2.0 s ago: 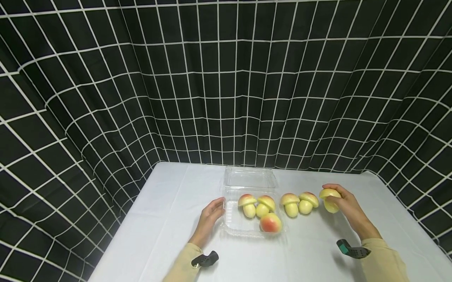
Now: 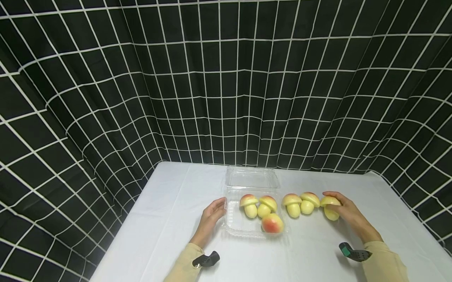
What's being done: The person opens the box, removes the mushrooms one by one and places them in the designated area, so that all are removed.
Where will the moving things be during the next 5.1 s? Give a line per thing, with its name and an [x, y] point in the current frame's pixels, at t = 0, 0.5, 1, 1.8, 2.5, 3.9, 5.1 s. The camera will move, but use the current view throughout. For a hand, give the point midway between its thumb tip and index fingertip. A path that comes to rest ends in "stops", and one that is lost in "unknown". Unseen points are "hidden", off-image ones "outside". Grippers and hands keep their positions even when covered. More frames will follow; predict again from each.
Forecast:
right hand: [329, 199] [330, 200] [329, 199] [335, 184] [329, 175] [303, 179] [282, 195]

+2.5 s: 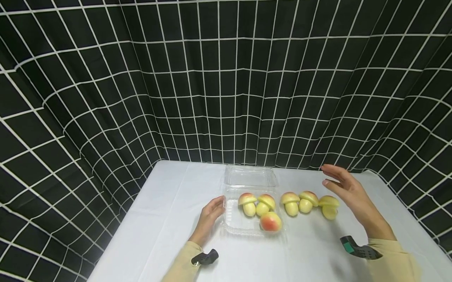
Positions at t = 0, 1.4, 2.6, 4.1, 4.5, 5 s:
right hand: [327, 174] [301, 178] [280, 193] [267, 215] stops

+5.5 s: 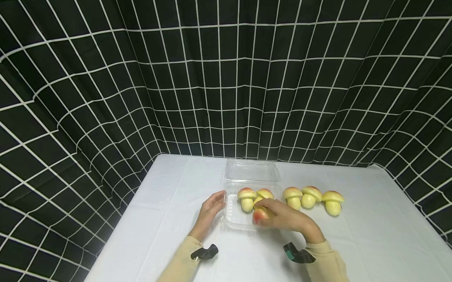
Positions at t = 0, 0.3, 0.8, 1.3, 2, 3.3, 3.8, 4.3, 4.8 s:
yellow toy mushroom with red-tipped cap: [263, 216] [261, 216] [260, 217] [259, 216] [259, 216] [264, 211] [273, 208] [288, 206] [299, 205]
right hand: [261, 215] [259, 216] [258, 216] [259, 214] [257, 209] [262, 206] [270, 204] [284, 201] [295, 199]

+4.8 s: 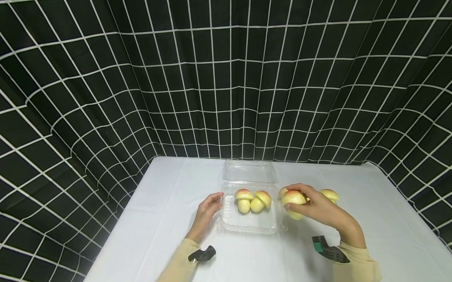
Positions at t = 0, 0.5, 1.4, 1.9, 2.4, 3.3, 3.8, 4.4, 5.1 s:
yellow toy mushroom with red-tipped cap: [294, 204] [297, 203] [301, 211] [299, 216] [299, 220] [298, 227] [298, 228] stops
right hand: [291, 198] [294, 196] [298, 200] [295, 207] [295, 211] [294, 217] [294, 217] [294, 218] [296, 214]

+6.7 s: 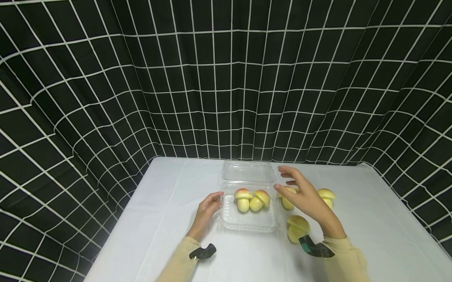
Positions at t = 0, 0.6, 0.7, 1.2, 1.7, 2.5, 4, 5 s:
yellow toy mushroom with red-tipped cap: [259, 201] [259, 201] [259, 201] [259, 201] [259, 201] [259, 201] [253, 207] [253, 209]
right hand: [281, 177] [271, 173] [270, 174] [265, 179] [263, 185] [262, 189] [253, 202] [252, 206]

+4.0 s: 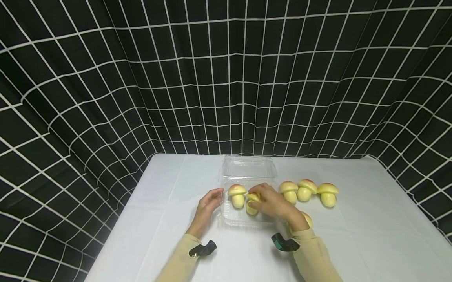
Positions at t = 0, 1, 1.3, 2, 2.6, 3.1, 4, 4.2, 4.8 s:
yellow toy mushroom with red-tipped cap: [254, 204] [253, 206] [253, 207] [253, 208] [255, 206] [256, 203] [260, 195] [263, 193] [277, 188]
right hand: [254, 199] [252, 203] [251, 204] [250, 203] [252, 200] [253, 198] [254, 188] [259, 186] [272, 180]

